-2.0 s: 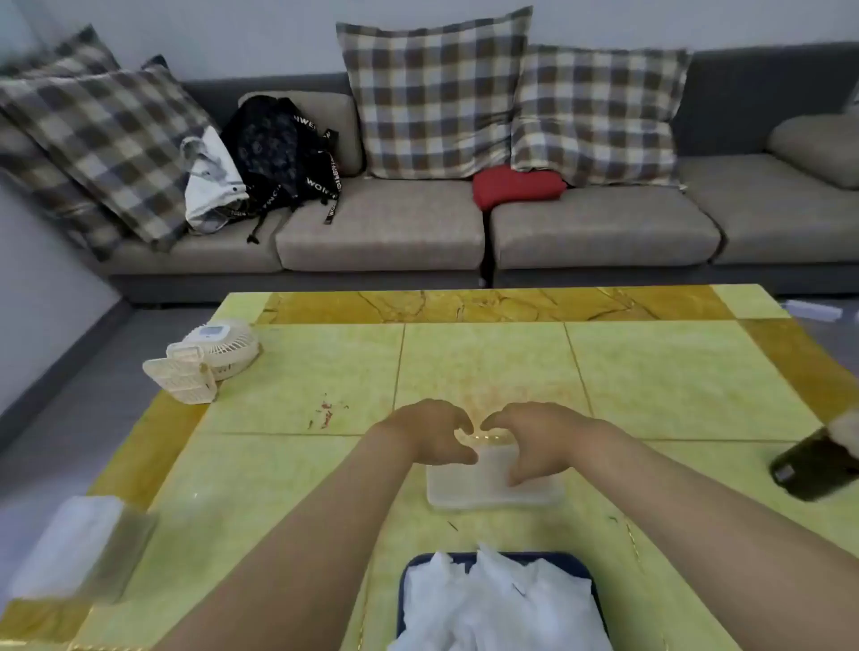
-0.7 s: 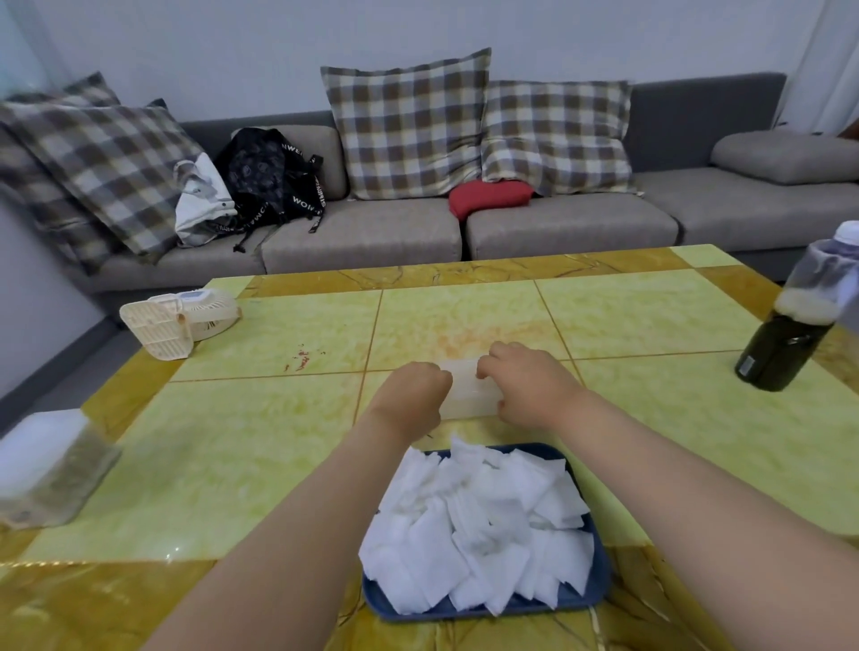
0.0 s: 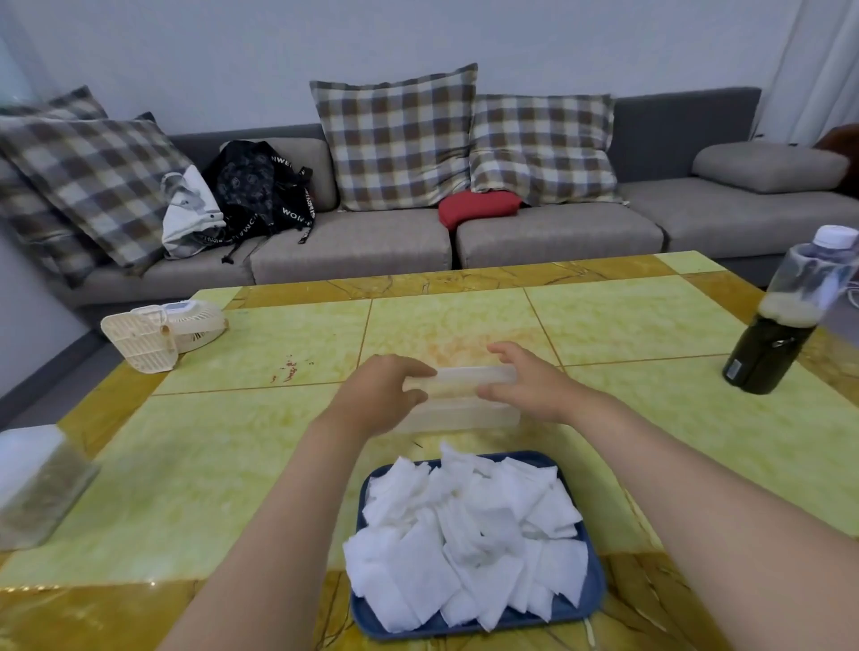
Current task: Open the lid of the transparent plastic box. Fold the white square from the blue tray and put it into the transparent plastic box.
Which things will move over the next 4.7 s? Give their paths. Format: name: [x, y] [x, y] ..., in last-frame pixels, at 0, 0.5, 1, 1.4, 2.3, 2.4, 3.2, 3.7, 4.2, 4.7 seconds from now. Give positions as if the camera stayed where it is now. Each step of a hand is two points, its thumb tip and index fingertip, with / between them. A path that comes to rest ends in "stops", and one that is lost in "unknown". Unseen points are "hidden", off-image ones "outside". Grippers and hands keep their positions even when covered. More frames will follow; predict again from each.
transparent plastic box with hinged lid: [458, 399] [436, 394] [439, 396] [445, 397] [439, 394] stops
white cotton squares: hidden hidden hidden hidden [521, 476] [524, 459] [413, 417] [369, 430] [351, 431] [371, 412]
left hand: [422, 388]/[432, 366] [377, 350]/[379, 345] [425, 407]/[412, 367] [438, 404]/[418, 373] [485, 438]/[493, 424] [499, 442]/[500, 421] [401, 405]/[412, 406] [364, 411]/[369, 416] [342, 414]/[348, 420] [362, 396]/[373, 399]
right hand: [474, 388]/[489, 340] [482, 396]/[497, 361] [463, 409]/[480, 353] [477, 410]/[482, 355] [534, 467]/[517, 462] [534, 444]/[518, 452] [466, 441]/[469, 451] [416, 473]/[392, 481] [378, 467]/[406, 474] [432, 454]/[428, 460]

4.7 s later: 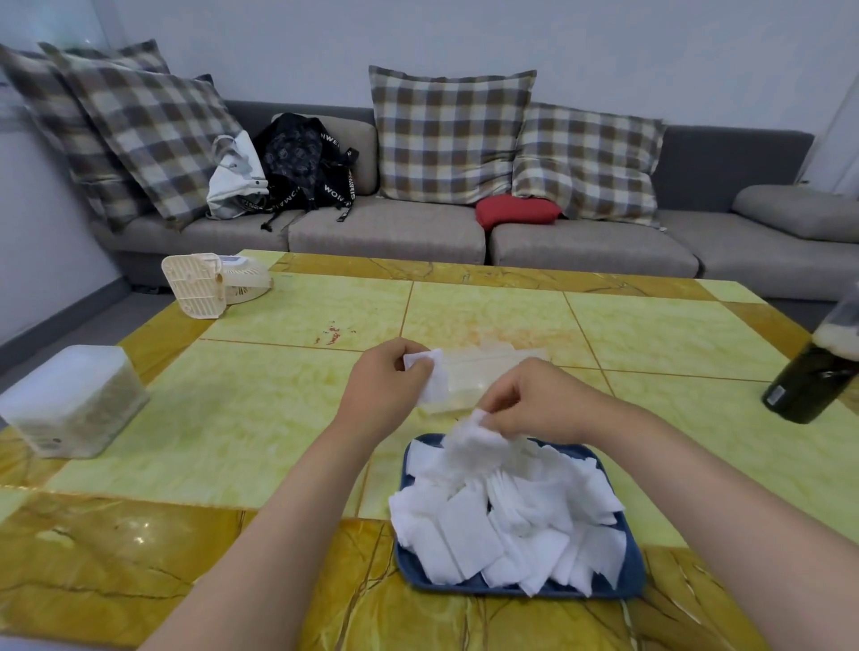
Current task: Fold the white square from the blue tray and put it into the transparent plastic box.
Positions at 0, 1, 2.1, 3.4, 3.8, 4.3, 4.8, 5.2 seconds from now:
white cotton squares: [429, 377] [540, 397] [516, 375] [495, 363] [478, 382] [452, 387] [455, 396] [465, 391]
left hand: [423, 360]/[433, 365] [512, 376]/[512, 394] [471, 364]/[494, 365] [452, 374]/[435, 390] [456, 389]/[437, 361] [437, 374]/[442, 356] [451, 378]/[456, 368] [453, 365]/[463, 364]
right hand: [485, 424]/[481, 430] [514, 374]/[514, 359] [507, 363]/[500, 361] [499, 359]/[503, 366] [492, 387]/[506, 379] [474, 374]/[467, 389] [471, 385]/[454, 394] [507, 369]/[484, 372]

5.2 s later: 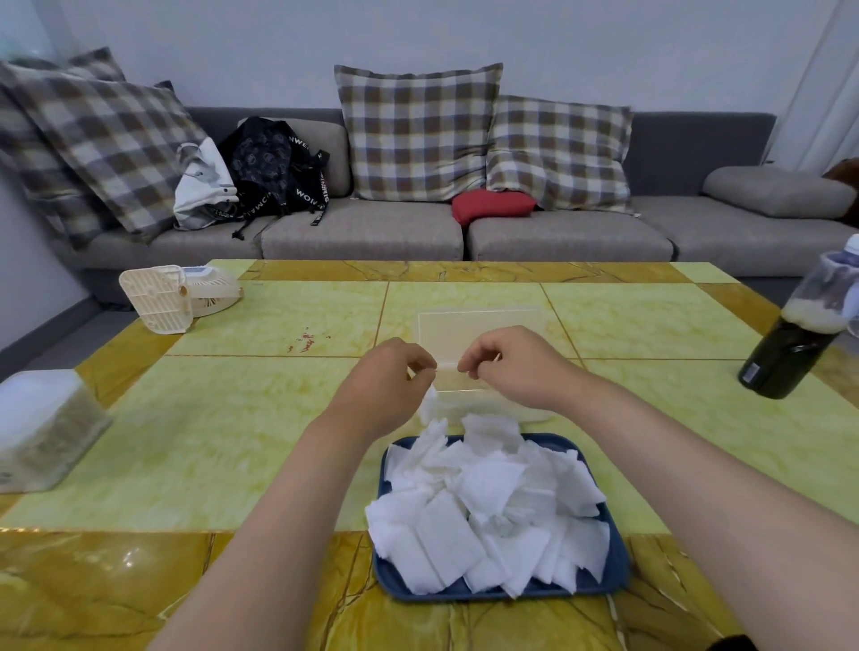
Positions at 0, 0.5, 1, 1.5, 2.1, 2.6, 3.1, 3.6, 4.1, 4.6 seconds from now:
white cotton squares: [431, 439] [437, 423] [481, 383] [477, 376] [474, 404] [443, 403] [429, 401] [465, 388] stops
left hand: [427, 365]/[437, 363] [446, 445]/[437, 413] [464, 380]/[481, 384] [442, 375]/[456, 386] [451, 384]/[472, 400] [438, 392]/[444, 395] [421, 386]/[428, 398] [440, 383]/[461, 389] [442, 372]/[452, 388] [443, 376]/[467, 385]
right hand: [482, 366]/[459, 371] [452, 414]/[444, 406] [500, 375]/[492, 374] [497, 357]/[494, 361] [477, 386]/[484, 393] [504, 458]/[475, 439] [486, 412]/[494, 439] [498, 371]/[497, 388] [488, 387]/[489, 387] [476, 379]/[477, 390]

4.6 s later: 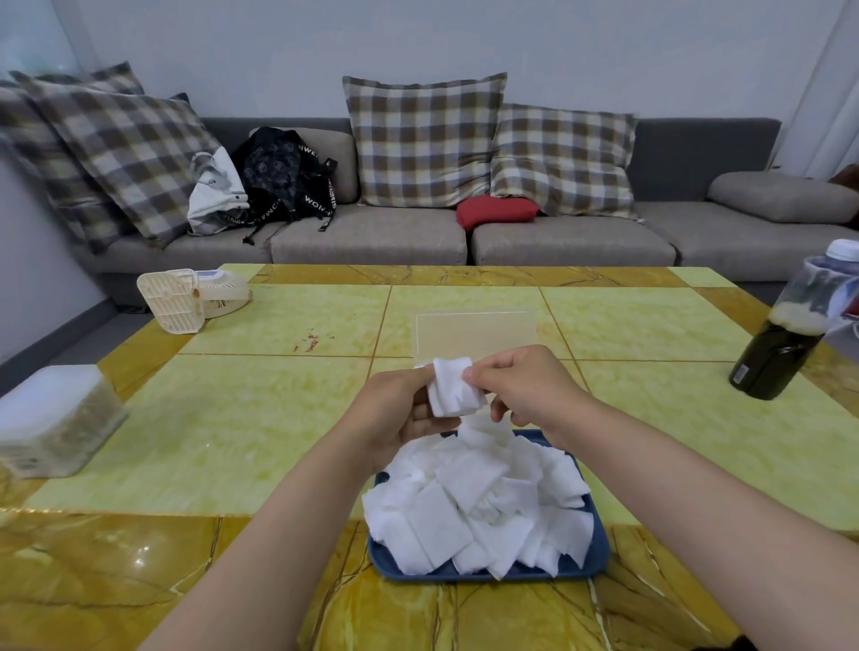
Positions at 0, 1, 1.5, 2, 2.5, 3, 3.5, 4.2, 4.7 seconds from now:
white cotton squares: [454, 387] [443, 397] [463, 388] [450, 368] [446, 367] [414, 382] [439, 377] stops
white cotton squares: hidden hidden hidden hidden [486, 425] [486, 425] [486, 425] [485, 404] [478, 384]
left hand: [436, 372]/[459, 381] [420, 379]/[431, 390] [440, 371]/[458, 380] [448, 363]/[457, 358] [426, 375]/[426, 363] [417, 371]/[426, 357] [430, 369]/[436, 359] [470, 398]/[471, 366] [467, 384]/[468, 394]
right hand: [468, 375]/[468, 386] [463, 429]/[485, 448] [460, 377]/[465, 386] [457, 368]/[458, 364] [468, 371]/[481, 376] [452, 369]/[445, 384] [472, 370]/[450, 373] [492, 395]/[503, 408] [488, 373]/[485, 370]

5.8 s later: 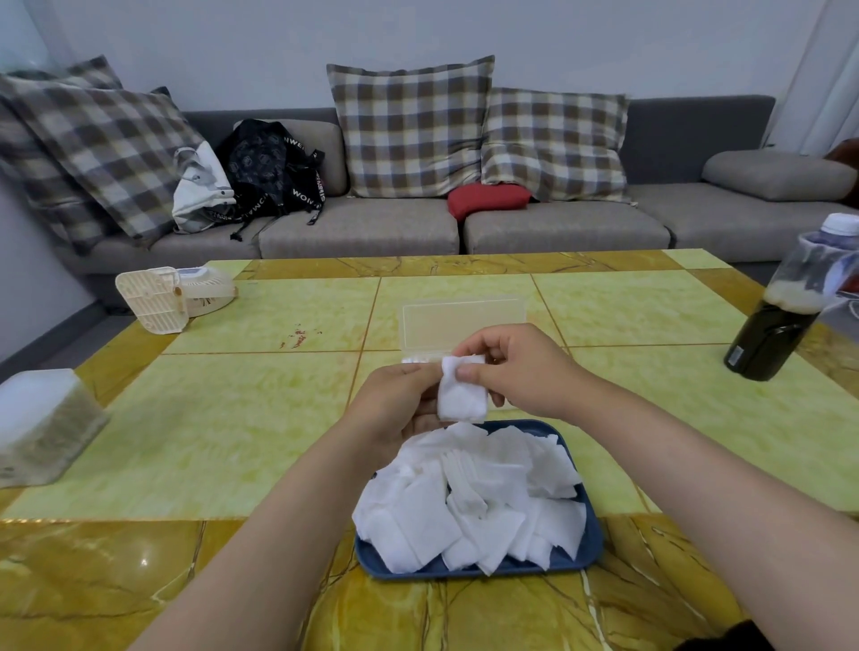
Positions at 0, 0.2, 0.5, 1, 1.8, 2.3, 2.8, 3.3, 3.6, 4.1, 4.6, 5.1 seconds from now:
white cotton squares: [463, 389] [463, 392] [435, 386] [436, 391] [461, 381] [433, 389] [453, 380] [449, 373] [437, 355] [450, 360] [421, 379] [425, 385]
left hand: [440, 373]/[460, 377] [445, 366]/[461, 379] [429, 380]/[432, 376] [431, 381]/[434, 384] [441, 361]/[459, 373] [426, 385]/[430, 383] [449, 383]/[461, 376] [445, 366]/[451, 369] [437, 357]/[440, 350] [417, 366]/[419, 356] [412, 362]/[420, 349] [426, 367]/[433, 360]
right hand: [460, 368]/[455, 362] [454, 375]/[453, 362] [459, 383]/[485, 390] [499, 406]/[498, 406] [463, 374]/[477, 373] [472, 487]/[493, 470] [462, 378]/[470, 381] [457, 367]/[468, 374] [445, 356]/[448, 360] [474, 359]/[484, 358] [435, 353]/[453, 376] [442, 371]/[436, 384]

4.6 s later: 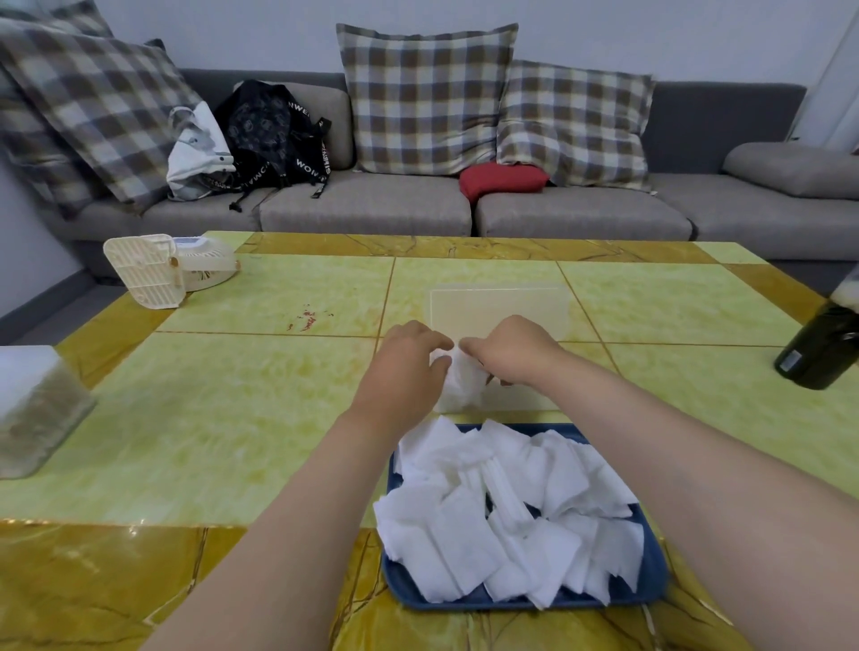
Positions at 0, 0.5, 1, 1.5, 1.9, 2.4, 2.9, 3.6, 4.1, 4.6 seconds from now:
white cotton squares: [463, 377] [469, 384] [482, 371] [482, 371] [482, 371] [482, 371] hidden hidden hidden hidden
white cotton squares: [510, 450] [510, 450] [510, 450] [495, 414] [510, 385] [510, 384] [485, 378] [500, 365] stops
left hand: [443, 354]/[450, 339] [457, 360]/[463, 352] [462, 356]/[467, 345] [485, 392]/[481, 373] [502, 396]/[490, 382] [491, 404]/[503, 403] [485, 377]/[491, 388] [484, 366]/[504, 377] [485, 389]/[507, 382] [485, 390]/[510, 383]
right hand: [467, 344]/[487, 371] [474, 365]/[467, 379] [513, 351]/[506, 369] [515, 419]/[518, 420] [527, 387]/[529, 387] [526, 390]/[530, 388] [519, 388]/[500, 375] [511, 372]/[513, 374] [513, 369]/[513, 351] [516, 376]/[513, 361]

